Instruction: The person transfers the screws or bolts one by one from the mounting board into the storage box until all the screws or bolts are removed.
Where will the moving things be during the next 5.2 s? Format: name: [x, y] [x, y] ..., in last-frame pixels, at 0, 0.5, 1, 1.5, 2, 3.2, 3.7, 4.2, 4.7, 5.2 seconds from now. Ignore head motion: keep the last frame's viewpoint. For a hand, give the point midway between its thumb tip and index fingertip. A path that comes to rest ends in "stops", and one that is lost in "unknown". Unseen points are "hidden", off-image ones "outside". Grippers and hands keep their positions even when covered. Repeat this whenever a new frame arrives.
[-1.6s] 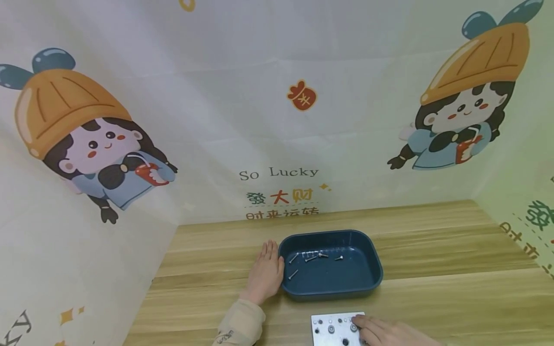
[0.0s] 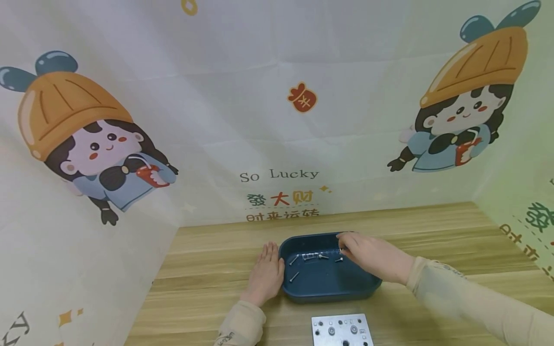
small silver bolt: [341, 251] [333, 240] [328, 248] [329, 252] hidden [343, 254] stops
right hand: [331, 246] [322, 234] [317, 240] [319, 245] [320, 246] [305, 342] outside unknown

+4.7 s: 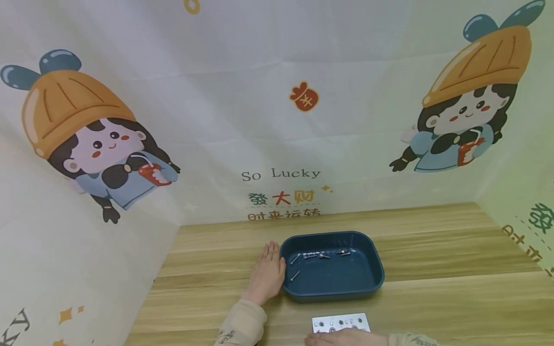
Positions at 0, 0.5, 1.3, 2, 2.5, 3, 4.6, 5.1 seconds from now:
small silver bolt: hidden hidden [325, 282] [326, 242] [331, 246] [330, 251] [335, 259] [335, 259]
right hand: [303, 345] [302, 344] [315, 272] [316, 237] [321, 238] [319, 239] [332, 326] [338, 345]

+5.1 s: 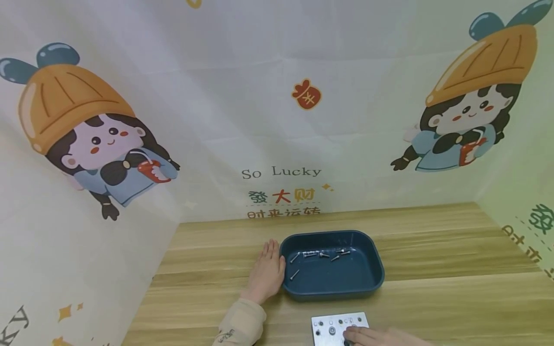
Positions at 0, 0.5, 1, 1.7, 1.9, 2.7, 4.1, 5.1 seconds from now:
small silver bolt: hidden hidden hidden [349, 282] [346, 263] [331, 240] [318, 259] [318, 259]

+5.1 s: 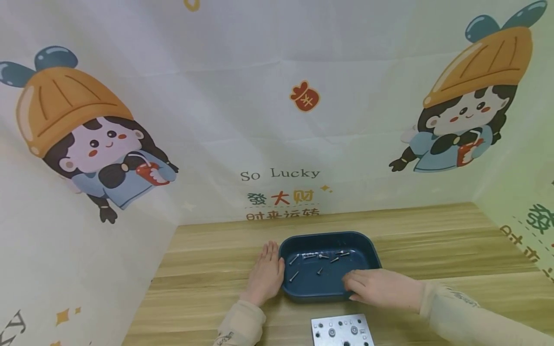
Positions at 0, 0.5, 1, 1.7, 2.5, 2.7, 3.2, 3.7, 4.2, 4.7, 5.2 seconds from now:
small silver bolt: hidden hidden hidden hidden hidden hidden [350, 291] [343, 264] [336, 250] [335, 264] [335, 264]
right hand: [335, 283] [350, 342] outside outside outside [342, 342] [339, 283] [331, 256] [324, 243] [319, 246] [320, 245]

